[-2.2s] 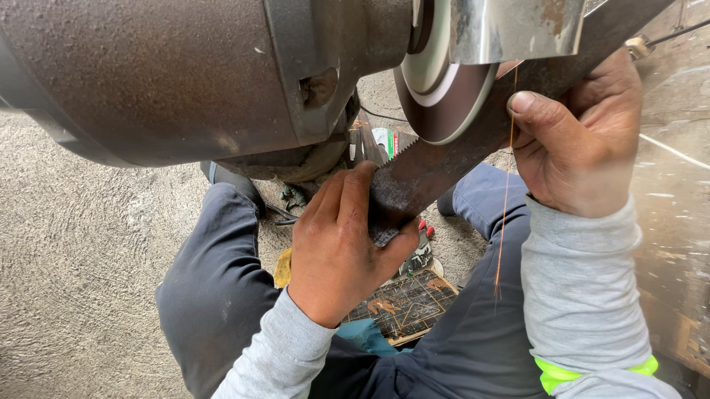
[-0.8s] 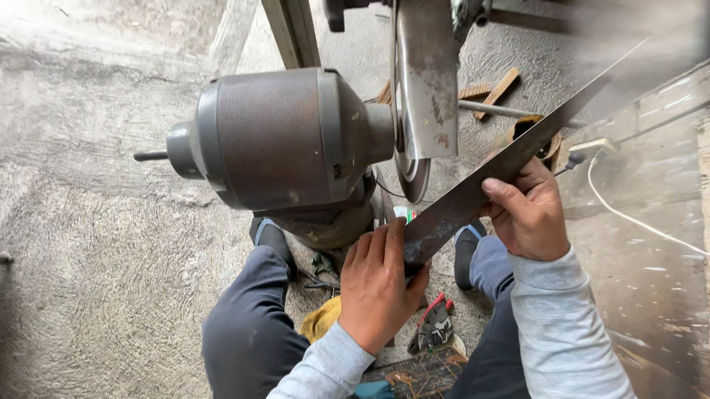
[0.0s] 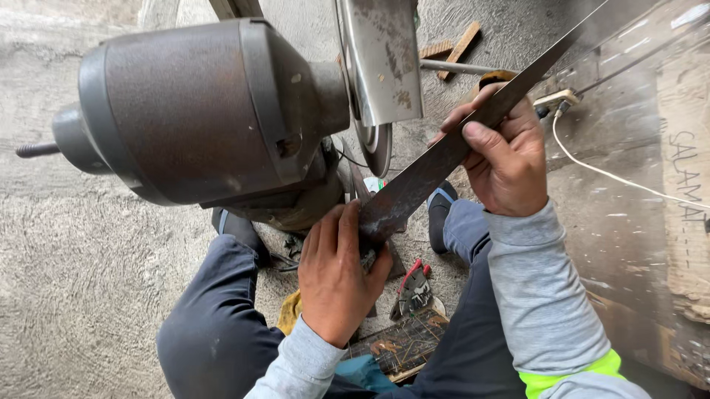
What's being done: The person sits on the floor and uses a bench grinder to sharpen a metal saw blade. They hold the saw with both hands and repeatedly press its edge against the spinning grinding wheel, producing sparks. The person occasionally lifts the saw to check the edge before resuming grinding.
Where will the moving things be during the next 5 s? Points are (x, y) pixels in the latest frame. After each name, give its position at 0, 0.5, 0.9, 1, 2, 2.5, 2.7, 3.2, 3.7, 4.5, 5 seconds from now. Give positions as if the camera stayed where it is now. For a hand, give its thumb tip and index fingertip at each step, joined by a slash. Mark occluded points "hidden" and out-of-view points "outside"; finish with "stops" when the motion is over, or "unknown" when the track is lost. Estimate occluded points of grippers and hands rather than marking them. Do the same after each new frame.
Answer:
right hand: (470, 126)/(481, 100) (491, 113)/(490, 99) (483, 120)/(499, 93) (484, 119)/(499, 95) (481, 121)/(497, 98) (480, 120)/(495, 96) (478, 119)/(494, 95) (475, 118)/(488, 97) stops

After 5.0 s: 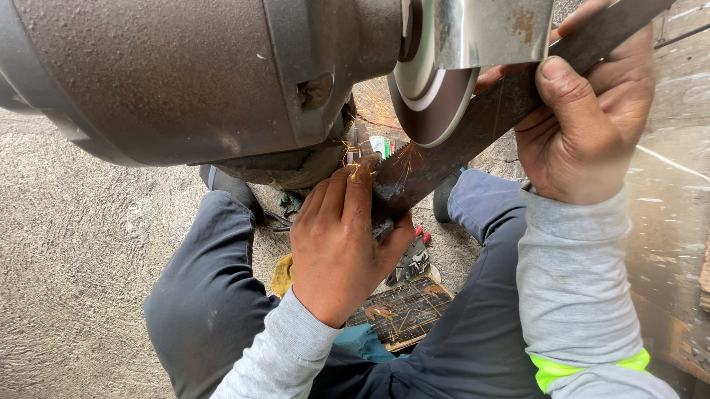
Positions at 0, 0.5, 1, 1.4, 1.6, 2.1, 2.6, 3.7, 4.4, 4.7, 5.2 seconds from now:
long tapered metal saw blade: (514, 96) (513, 96) (512, 97) (511, 99) (509, 99) (508, 101) (507, 102) (503, 103) (502, 104) stops
left hand: (402, 214)/(366, 157) (401, 210)/(368, 156) (399, 211)/(369, 161) (400, 214)/(369, 160) (398, 213)/(365, 162) (398, 215)/(365, 163) (396, 218)/(364, 162) (397, 219)/(361, 166) stops
right hand: (547, 62)/(574, 23) (542, 55)/(564, 28) (548, 62)/(571, 30) (541, 63)/(567, 31) (542, 61)/(570, 24) (545, 69)/(570, 31) (539, 67)/(565, 33) (529, 70)/(554, 32) (531, 69)/(554, 39) (527, 71)/(548, 37) (528, 70)/(554, 34)

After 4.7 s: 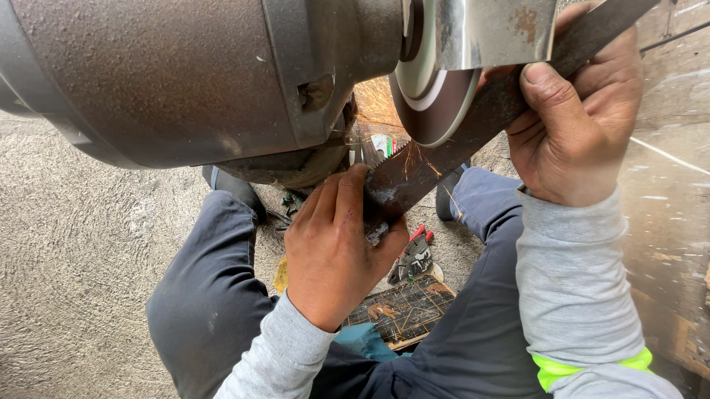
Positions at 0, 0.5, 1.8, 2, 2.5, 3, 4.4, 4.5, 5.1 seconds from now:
long tapered metal saw blade: (501, 102) (499, 105) (497, 107) (497, 106) (495, 104) (495, 108) (492, 109) stops
right hand: (528, 68)/(549, 33) (529, 67)/(556, 30) (524, 73)/(551, 32) (521, 64)/(547, 32) (521, 67)/(548, 22) (521, 70)/(546, 37) (516, 75)/(542, 25) (517, 74)/(541, 25) (518, 80)/(543, 31)

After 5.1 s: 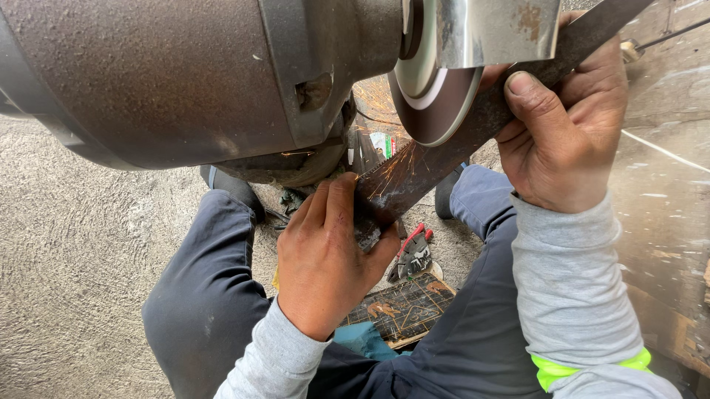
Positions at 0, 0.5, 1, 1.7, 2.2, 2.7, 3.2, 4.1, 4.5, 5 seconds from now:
long tapered metal saw blade: (489, 110) (487, 110) (504, 105) (515, 101) (514, 99) (508, 98) (507, 100) (504, 99) stops
left hand: (390, 223)/(351, 174) (390, 223)/(349, 173) (404, 224)/(376, 153) (400, 216)/(374, 152) (401, 216)/(375, 154) (397, 210)/(371, 150) (402, 216)/(370, 152) stops
right hand: (517, 77)/(543, 27) (512, 73)/(536, 25) (533, 81)/(557, 29) (556, 75)/(579, 31) (550, 71)/(569, 24) (541, 68)/(565, 23) (542, 71)/(566, 23) (534, 64)/(556, 20) (534, 75)/(558, 21) (529, 74)/(550, 40)

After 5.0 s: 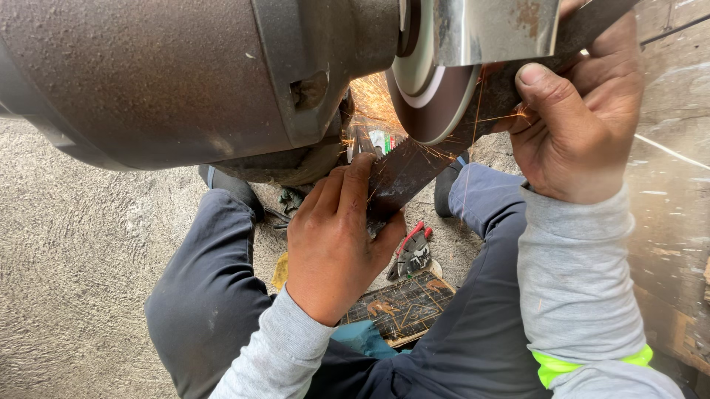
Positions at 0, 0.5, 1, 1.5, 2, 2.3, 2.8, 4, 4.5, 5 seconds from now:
long tapered metal saw blade: (499, 96) (499, 99) (496, 98) (496, 97) (495, 100) (493, 99) (492, 103) (488, 103) stops
left hand: (395, 211)/(366, 151) (396, 218)/(366, 156) (394, 216)/(364, 156) (397, 216)/(362, 154) (393, 216)/(361, 157) (392, 216)/(362, 160) (393, 219)/(361, 162) (390, 220)/(357, 165) stops
right hand: (528, 68)/(549, 33) (532, 72)/(558, 20) (524, 66)/(550, 23) (523, 66)/(550, 24) (524, 66)/(551, 15) (520, 66)/(548, 3) (523, 74)/(548, 13) (519, 76)/(547, 9) (516, 72)/(540, 22) (516, 77)/(542, 10)

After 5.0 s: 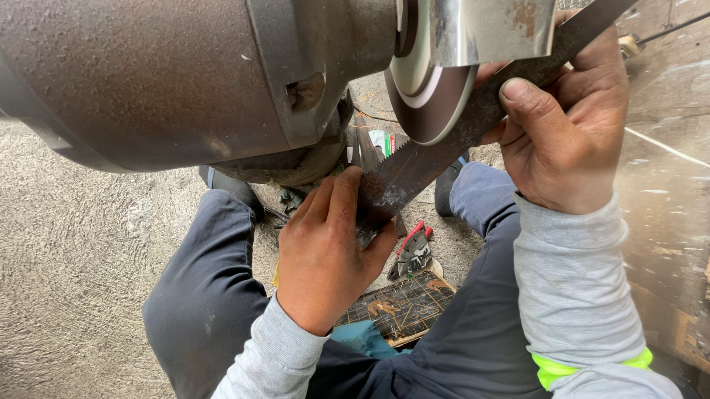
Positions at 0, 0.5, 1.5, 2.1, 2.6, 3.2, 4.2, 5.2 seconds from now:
right hand: (513, 79)/(540, 12) (508, 77)/(534, 17) (505, 79)/(531, 17) (508, 87)/(534, 17) (496, 82)/(524, 36) (503, 94)/(534, 21) (500, 95)/(528, 31) (494, 92)/(523, 31)

